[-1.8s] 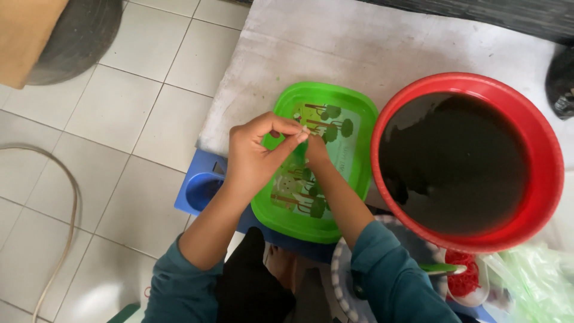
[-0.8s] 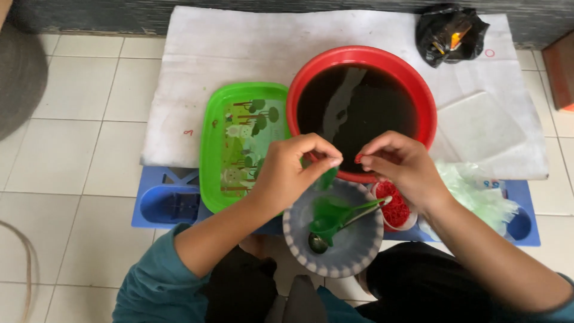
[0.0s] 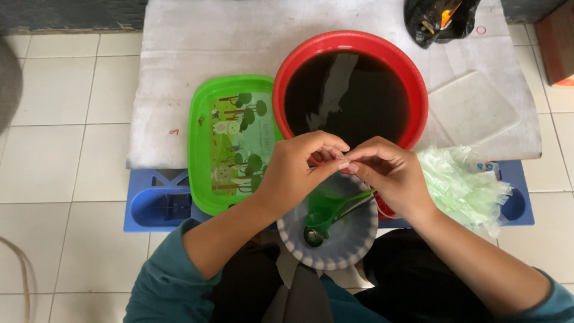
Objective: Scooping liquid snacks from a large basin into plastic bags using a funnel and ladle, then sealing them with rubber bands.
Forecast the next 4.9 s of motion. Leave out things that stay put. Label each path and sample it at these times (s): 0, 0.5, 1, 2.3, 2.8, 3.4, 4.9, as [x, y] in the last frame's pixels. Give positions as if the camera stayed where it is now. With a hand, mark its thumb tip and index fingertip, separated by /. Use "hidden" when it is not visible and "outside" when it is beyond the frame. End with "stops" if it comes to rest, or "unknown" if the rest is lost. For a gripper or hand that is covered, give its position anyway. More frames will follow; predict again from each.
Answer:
plastic bag filled with green liquid: [335, 179] [342, 178] [343, 167] [357, 149] [350, 145] [341, 155] [334, 160]
red rubber band: [346, 170] hidden hidden hidden hidden hidden [368, 134]
left hand: [348, 163]/[348, 148] [352, 165]/[355, 146] [350, 147]/[353, 130] [366, 132]/[369, 114] [360, 134]/[366, 130] [358, 139]/[362, 136] [350, 145]/[350, 139]
right hand: [345, 167]/[346, 159] [351, 164]/[353, 159] [359, 154]/[360, 154] [373, 128]/[372, 129] [359, 140]/[361, 135] [362, 144]/[363, 137] [409, 123]/[398, 121]

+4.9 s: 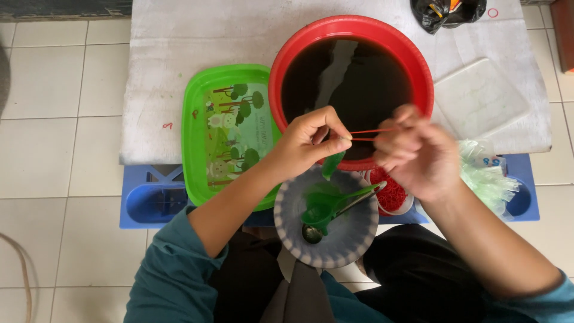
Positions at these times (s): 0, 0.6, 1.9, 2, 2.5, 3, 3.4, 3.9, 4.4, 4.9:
plastic bag filled with green liquid: [333, 162] [325, 149] [333, 147] [352, 68] [404, 54] [367, 96] [304, 140] [341, 158] [338, 170] [343, 166]
red rubber band: [370, 135] [359, 128] [389, 116] [392, 124] [386, 114] [373, 129] [362, 141] [370, 140] [361, 143] hidden
left hand: [350, 147]/[350, 139] [333, 110]/[327, 116] [381, 114]/[390, 102] [393, 110]/[396, 101] [383, 101]/[377, 94] [341, 122]/[335, 119] [362, 157]/[361, 152] [368, 154]/[367, 152] [359, 142]/[357, 141] [343, 150]/[348, 151]
right hand: [414, 123]/[402, 120] [368, 146]/[384, 100] [377, 138]/[380, 133] [371, 153]/[376, 152] [363, 156]/[375, 149] [366, 147]/[365, 128] [366, 130]/[378, 96] [365, 141]/[388, 82] [345, 150]/[362, 103] [340, 159]/[360, 146]

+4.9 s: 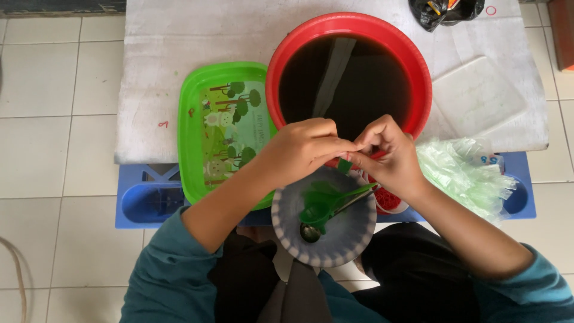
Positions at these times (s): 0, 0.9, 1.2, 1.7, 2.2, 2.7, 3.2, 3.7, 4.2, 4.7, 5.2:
plastic bag filled with green liquid: [344, 165] [337, 178] [333, 172] [339, 153] [342, 156] [327, 162] [329, 165] [309, 184] [318, 186] [321, 164] [341, 149]
red rubber band: hidden hidden hidden hidden [346, 131] hidden hidden hidden hidden [338, 146] [354, 141]
left hand: [345, 148]/[350, 150] [349, 162]/[351, 167] [337, 159]/[337, 159] [324, 155]/[318, 159] [330, 133]/[349, 106] [344, 133]/[347, 123] [343, 152]/[346, 140] [340, 173]/[337, 163] [341, 177]/[335, 170] [338, 132]/[339, 135] [356, 146]/[352, 144]
right hand: [341, 158]/[361, 144] [347, 169]/[354, 167] [348, 159]/[346, 160] [348, 147]/[341, 149] [353, 135]/[351, 132] [341, 145]/[339, 142] [339, 151]/[346, 146] [334, 168]/[330, 161] [336, 164]/[335, 162] [349, 156]/[348, 154] [359, 134]/[362, 104]

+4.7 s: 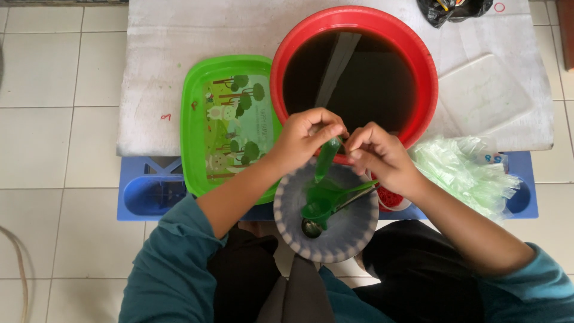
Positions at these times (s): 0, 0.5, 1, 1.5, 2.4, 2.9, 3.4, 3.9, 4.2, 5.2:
plastic bag filled with green liquid: [326, 159] [346, 143] [347, 161] [339, 170] [342, 162] [339, 158] [334, 167] [341, 163] [332, 157] [276, 177]
red rubber band: [343, 141] [359, 136] [362, 136] [356, 141] [343, 152] [344, 137] [338, 140] [337, 135] [341, 138] hidden
left hand: [344, 127]/[345, 129] [361, 141]/[358, 139] [365, 151]/[358, 131] [360, 157]/[354, 127] [327, 153]/[316, 165] [344, 136]/[356, 126] [339, 131]/[343, 128] [339, 137]/[341, 130] [341, 140]/[343, 137] [299, 150]/[297, 146]
right hand: [354, 151]/[353, 149] [364, 129]/[369, 99] [367, 125]/[379, 90] [350, 145]/[368, 93] [343, 156]/[350, 129] [347, 144]/[362, 135] [329, 157]/[352, 132] [333, 154]/[337, 144] [333, 156]/[336, 131] [301, 147]/[302, 148]

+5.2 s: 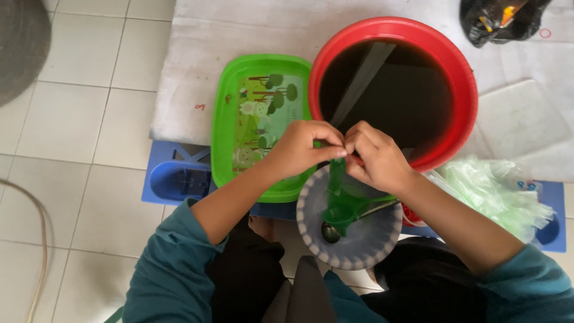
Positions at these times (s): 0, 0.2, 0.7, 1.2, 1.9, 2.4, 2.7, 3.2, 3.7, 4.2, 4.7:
plastic bag filled with green liquid: [336, 175] [302, 142] [230, 110] [223, 83] [247, 56] stops
red rubber band: [200, 107] [200, 107] [200, 107] [200, 107] [200, 107] [214, 100] [225, 95] [242, 87] hidden hidden hidden
left hand: [345, 153]/[343, 148] [301, 112]/[301, 110] [214, 104]/[211, 96] [223, 112]/[221, 93] [219, 103]/[221, 106] [197, 99]/[195, 93] [199, 103]/[198, 105] [233, 83]/[233, 81] [369, 145]/[376, 139] [427, 162]/[439, 137] [435, 182]/[447, 164]
right hand: [345, 150]/[346, 151] [313, 139]/[312, 123] [262, 126]/[258, 117] [252, 95]/[249, 94] [261, 93]/[253, 85] [253, 102]/[246, 98] [256, 108]/[248, 104] [259, 121]/[253, 104] [369, 152]/[362, 141] [434, 150]/[436, 144] [474, 162]/[477, 145]

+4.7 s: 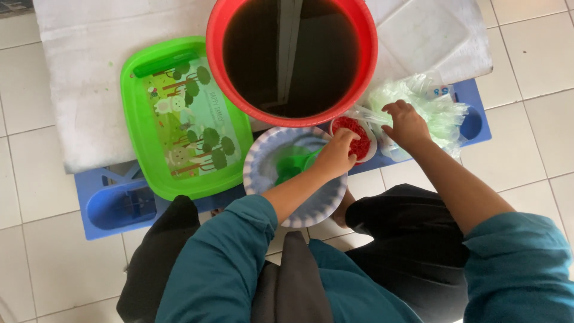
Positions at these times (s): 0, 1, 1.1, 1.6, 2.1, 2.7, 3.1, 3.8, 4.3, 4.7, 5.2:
empty clear plastic bag: hidden [382, 139] [378, 143] [270, 153] [280, 148] [292, 151] [298, 154] [299, 159] [293, 173] hidden hidden
green plastic funnel: [289, 170] [289, 170] [289, 170] [289, 170] [288, 198] [310, 111] [300, 119] [298, 129] [276, 153] [285, 151] [282, 156]
left hand: [352, 157]/[358, 138] [383, 157]/[381, 139] [378, 154]/[376, 138] [273, 154]/[277, 149] [277, 159]/[275, 151] [294, 167]/[277, 164] [296, 164]/[290, 161] [293, 169]/[292, 165] [297, 168]/[299, 156] [291, 167]/[291, 155] [290, 169]/[288, 159]
right hand: [385, 129]/[384, 113] [397, 108]/[397, 108] [391, 104]/[389, 105] [303, 138]/[298, 143] [309, 196]/[299, 192] [350, 119]/[346, 113] [339, 127]/[338, 124] [339, 132]/[336, 127] [315, 158]/[305, 151] [331, 182]/[327, 178] [324, 176]/[322, 174]

